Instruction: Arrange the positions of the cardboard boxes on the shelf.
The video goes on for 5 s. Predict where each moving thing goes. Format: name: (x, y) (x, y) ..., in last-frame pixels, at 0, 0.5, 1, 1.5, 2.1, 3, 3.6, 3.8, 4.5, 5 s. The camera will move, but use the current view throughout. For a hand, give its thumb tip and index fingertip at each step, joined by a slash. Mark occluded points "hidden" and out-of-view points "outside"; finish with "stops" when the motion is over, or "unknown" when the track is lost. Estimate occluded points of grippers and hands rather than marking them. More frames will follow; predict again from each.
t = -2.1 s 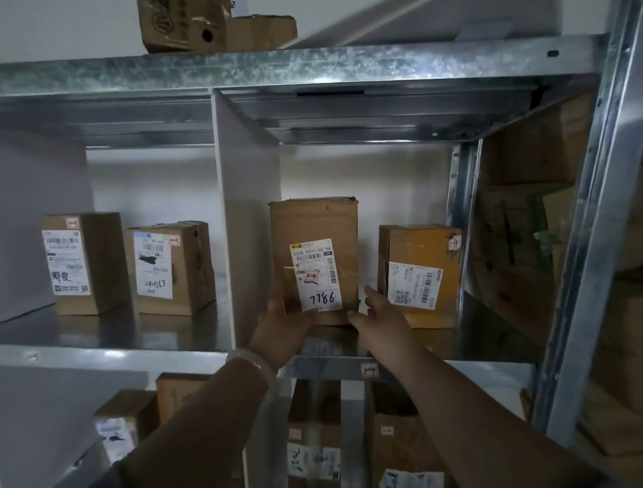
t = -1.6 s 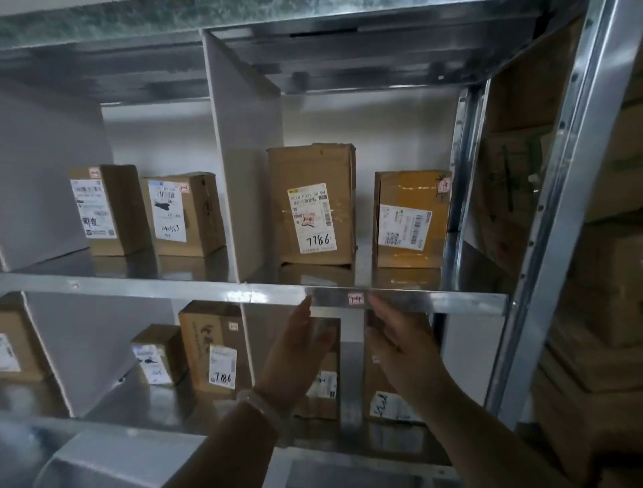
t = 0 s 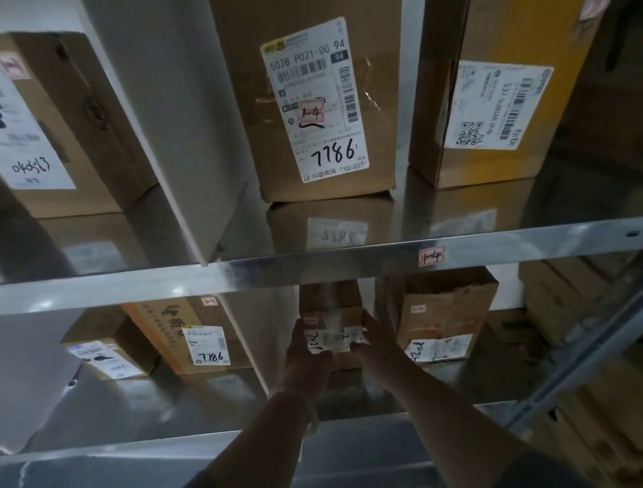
orange-edged printed box labelled 7786: (191, 336) (191, 336) (191, 336) (191, 336) (191, 336) (193, 330) (205, 330) (207, 328) (195, 334) (195, 334)
left hand: (330, 350)/(315, 317) (355, 354)/(329, 333) (351, 419)/(326, 393) (230, 462)/(211, 428) (95, 433)/(92, 415) (168, 361)/(159, 333) (169, 355)/(159, 323) (163, 359)/(155, 327) outside outside
right hand: (350, 338)/(343, 316) (373, 361)/(381, 339) (381, 412)/(375, 388) (260, 464)/(266, 424) (145, 474)/(180, 427) (201, 337)/(206, 324) (202, 337)/(206, 331) (194, 352)/(206, 328) (29, 445)/(70, 406) outside

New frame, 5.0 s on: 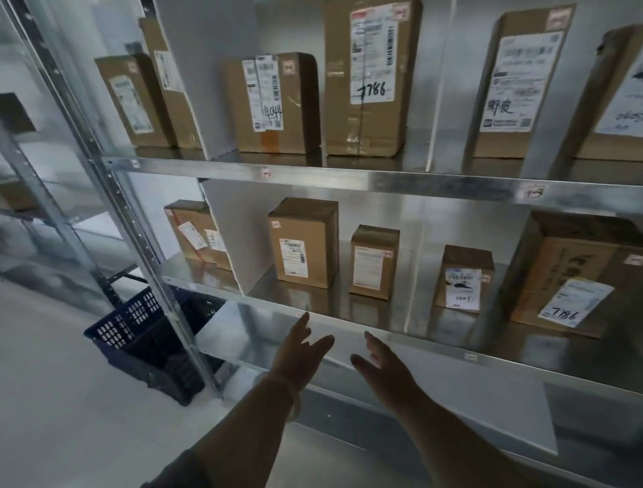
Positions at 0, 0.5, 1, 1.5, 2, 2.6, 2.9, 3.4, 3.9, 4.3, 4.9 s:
plain brown box with small white label: (303, 244) (303, 244) (303, 244) (299, 244) (294, 241) (289, 237) stops
left hand: (334, 330)/(313, 309) (295, 294)/(283, 281) (286, 260)/(275, 244) (286, 249)/(273, 230) (283, 241)/(282, 221) (272, 254)/(273, 229) (263, 262)/(270, 245) (229, 290)/(229, 274) (183, 279)/(185, 266) (157, 253)/(164, 242) (192, 245)/(203, 234)
right hand: (349, 352)/(362, 327) (312, 306)/(327, 292) (303, 258)/(321, 250) (302, 252)/(322, 238) (301, 254)/(314, 236) (288, 257)/(320, 254) (268, 254)/(296, 250) (250, 294)/(277, 287) (205, 289)/(224, 286) (174, 264)/(190, 255) (200, 252)/(222, 240)

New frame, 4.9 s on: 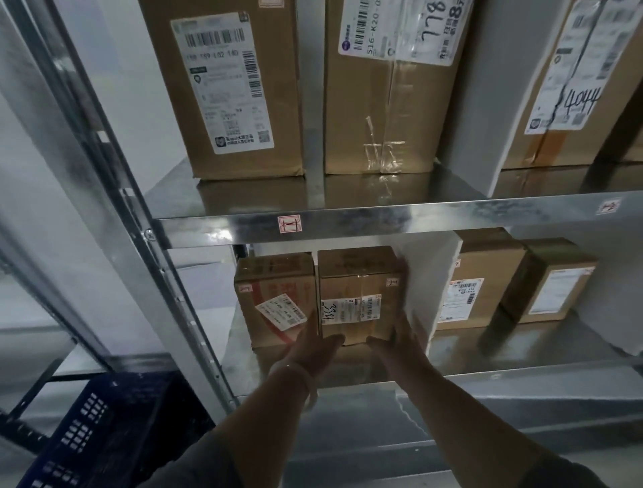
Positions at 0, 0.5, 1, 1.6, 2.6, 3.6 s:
left hand: (343, 337)/(337, 309) (346, 330)/(337, 306) (344, 330)/(330, 304) (325, 337)/(308, 323) (273, 298)/(260, 284) (266, 301)/(255, 288)
right hand: (366, 343)/(381, 310) (370, 315)/(382, 294) (374, 314)/(382, 294) (351, 359)/(367, 333) (283, 329)/(298, 292) (288, 340)/(290, 309)

